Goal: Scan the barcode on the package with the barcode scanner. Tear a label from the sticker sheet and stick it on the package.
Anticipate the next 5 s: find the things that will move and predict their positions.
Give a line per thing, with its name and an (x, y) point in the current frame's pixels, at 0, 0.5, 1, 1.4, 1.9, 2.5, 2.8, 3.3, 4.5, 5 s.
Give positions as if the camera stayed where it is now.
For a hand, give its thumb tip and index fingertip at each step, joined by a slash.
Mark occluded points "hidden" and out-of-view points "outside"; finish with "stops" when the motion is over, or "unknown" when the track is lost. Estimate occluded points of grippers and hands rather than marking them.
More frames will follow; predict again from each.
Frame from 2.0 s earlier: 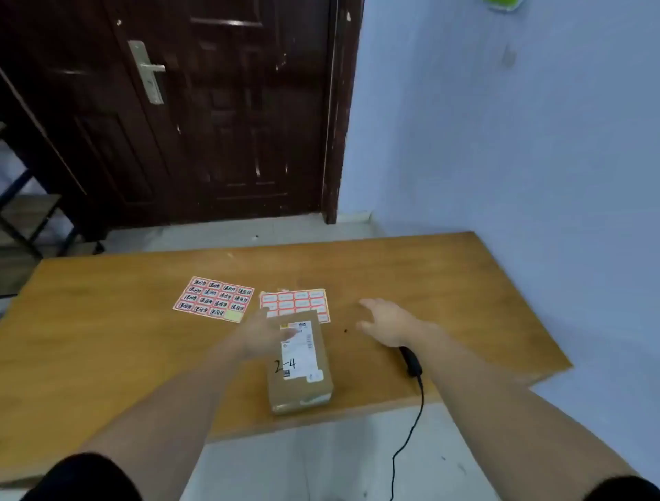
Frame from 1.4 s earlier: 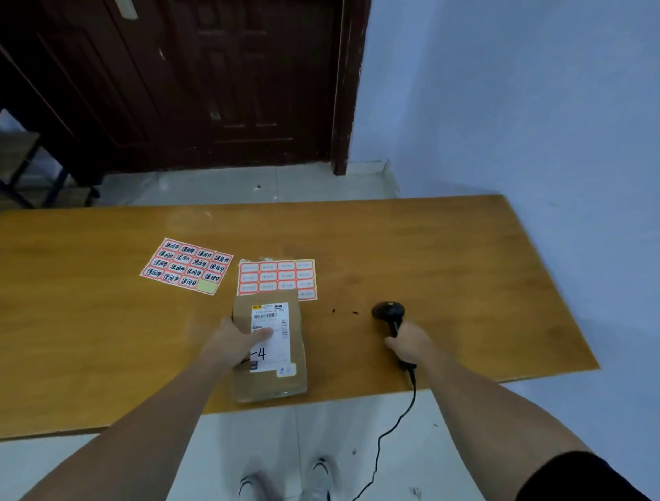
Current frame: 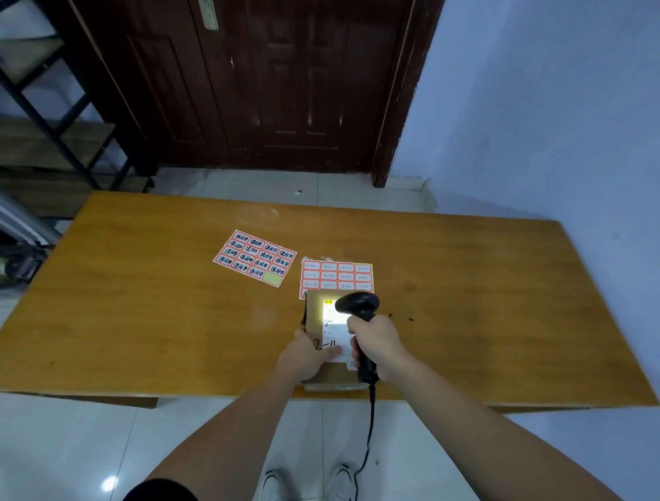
black corded barcode scanner: (363, 329) (362, 327) (419, 316) (445, 341) (440, 343) (436, 335) stops
left hand: (340, 345)/(306, 336) (340, 346)/(308, 337) (340, 345)/(310, 338) (337, 343)/(311, 332) (337, 343)/(311, 334) (332, 332)/(305, 330) (280, 288)/(263, 294) (261, 285)/(253, 263) (231, 263)/(225, 268) (261, 282)/(262, 280)
right hand: (351, 329)/(351, 336) (349, 326)/(350, 332) (406, 313)/(407, 314) (433, 337)/(436, 346) (430, 336)/(432, 343) (382, 297)/(389, 287) (308, 276)/(311, 265) (272, 275)/(279, 273) (270, 284)/(279, 263) (265, 282)/(274, 265)

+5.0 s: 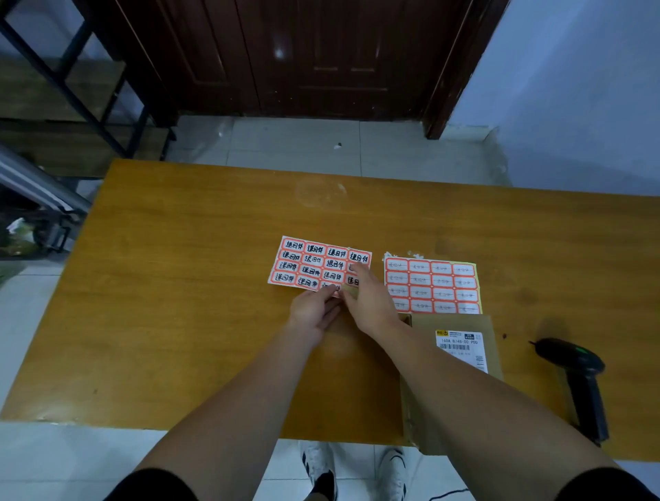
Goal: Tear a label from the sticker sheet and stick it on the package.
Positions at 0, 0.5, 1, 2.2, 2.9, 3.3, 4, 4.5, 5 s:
red-bordered sticker sheet with bold black writing: (321, 265) (308, 252) (318, 256) (309, 271) (301, 269) stops
small red-bordered label with black writing: (330, 287) (329, 276) (338, 281) (361, 279) (475, 334) (482, 365) (475, 328) stops
left hand: (335, 289)/(335, 285) (334, 279)/(340, 272) (340, 281)/(346, 277) (325, 282)/(333, 291) (456, 321)/(457, 326) (470, 353)/(461, 352) (459, 313)/(459, 316) (462, 312)/(453, 312) (457, 307)/(451, 309)
right hand: (341, 290)/(350, 265) (338, 271)/(340, 264) (346, 277)/(345, 276) (373, 276)/(375, 280) (481, 321)/(485, 329) (488, 359)/(496, 362) (482, 319)/(485, 323) (480, 318)/(486, 323) (480, 314)/(483, 317)

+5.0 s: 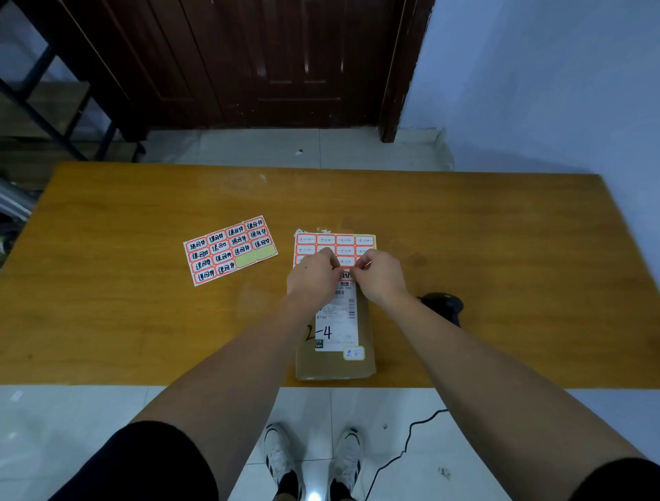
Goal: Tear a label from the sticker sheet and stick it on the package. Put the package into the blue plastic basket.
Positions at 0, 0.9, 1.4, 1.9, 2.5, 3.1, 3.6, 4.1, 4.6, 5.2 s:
brown cardboard package: (335, 326) (335, 326) (335, 326) (335, 326) (335, 326) (339, 321) (258, 203) outside outside hidden
small red-bordered label with black writing: (346, 275) (342, 276) (343, 275) (344, 276) (343, 275) (347, 270) (246, 91) hidden hidden hidden
left hand: (339, 264)/(334, 265) (339, 264)/(328, 271) (335, 263)/(332, 270) (336, 272)/(331, 269) (281, 268)/(276, 269) (310, 299)/(314, 295) (212, 194)/(213, 172) outside unknown
right hand: (354, 267)/(356, 269) (342, 266)/(360, 269) (353, 265)/(360, 267) (351, 271)/(361, 273) (365, 277)/(359, 280) (355, 311)/(349, 303) (284, 178)/(276, 170) outside unknown

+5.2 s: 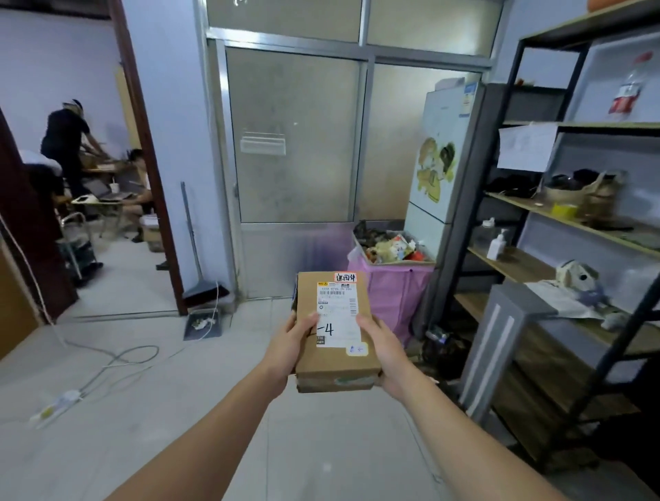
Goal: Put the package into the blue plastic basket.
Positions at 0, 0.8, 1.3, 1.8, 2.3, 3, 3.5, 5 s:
brown cardboard package: (336, 331) (307, 247) (289, 222) (282, 207) (286, 198) (290, 201) (312, 213) (315, 304)
small red-bordered label with black writing: (345, 278) (313, 216) (293, 197) (287, 187) (289, 181) (295, 189) (320, 204) (324, 303)
left hand: (319, 315)/(322, 312) (297, 235)/(299, 239) (280, 213)/(281, 216) (275, 199)/(276, 201) (279, 192)/(280, 193) (285, 195)/(287, 198) (309, 207)/(308, 212) (313, 298)/(313, 300)
right hand: (356, 320)/(353, 316) (313, 243)/(318, 242) (295, 220)/(296, 218) (287, 204)/(289, 205) (289, 195)/(291, 197) (291, 199)/(297, 205) (313, 213)/(318, 217) (312, 305)/(315, 311)

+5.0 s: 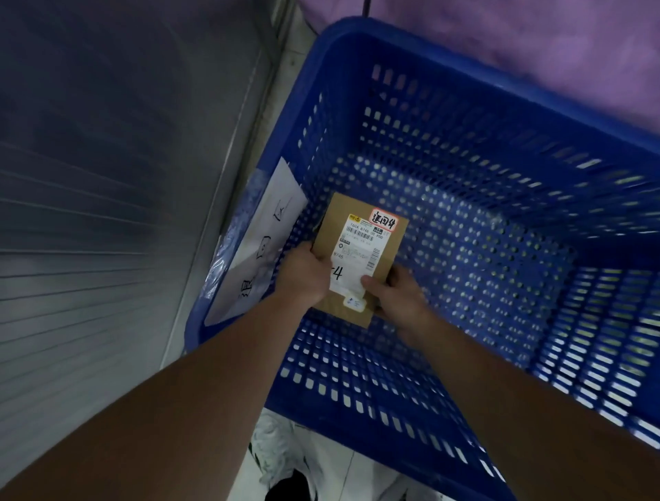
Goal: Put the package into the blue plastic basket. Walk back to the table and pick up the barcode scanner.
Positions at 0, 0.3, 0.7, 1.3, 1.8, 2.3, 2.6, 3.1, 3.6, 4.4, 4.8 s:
brown cardboard package: (355, 258) (350, 268) (346, 265) (337, 282) (337, 305) (337, 305) (337, 305) hidden hidden hidden hidden
small red-bordered label with black writing: (384, 220) (373, 231) (371, 231) (363, 250) (378, 273) (378, 273) (378, 273) hidden hidden hidden hidden
left hand: (322, 256)/(322, 259) (330, 277)/(305, 255) (334, 285)/(307, 256) (321, 300)/(294, 267) (324, 314)/(305, 280) unknown
right hand: (361, 278)/(373, 267) (354, 285)/(368, 274) (351, 280)/(369, 271) (340, 301)/(356, 295) (402, 324)/(419, 279) unknown

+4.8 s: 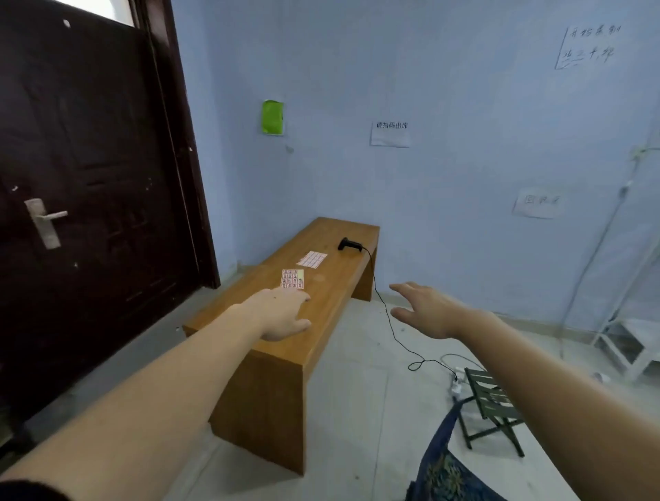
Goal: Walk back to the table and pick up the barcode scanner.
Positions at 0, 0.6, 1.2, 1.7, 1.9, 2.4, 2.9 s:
left hand: (312, 321)/(309, 294) (330, 244)/(326, 233) (344, 215)/(339, 209) (342, 211)/(333, 208) (337, 212)/(329, 209) (328, 222)/(318, 222) (332, 244)/(322, 248)
right hand: (393, 308)/(394, 282) (377, 240)/(378, 229) (378, 212)/(378, 206) (367, 211)/(363, 206) (362, 210)/(358, 206) (351, 222)/(346, 220) (349, 245)/(348, 246)

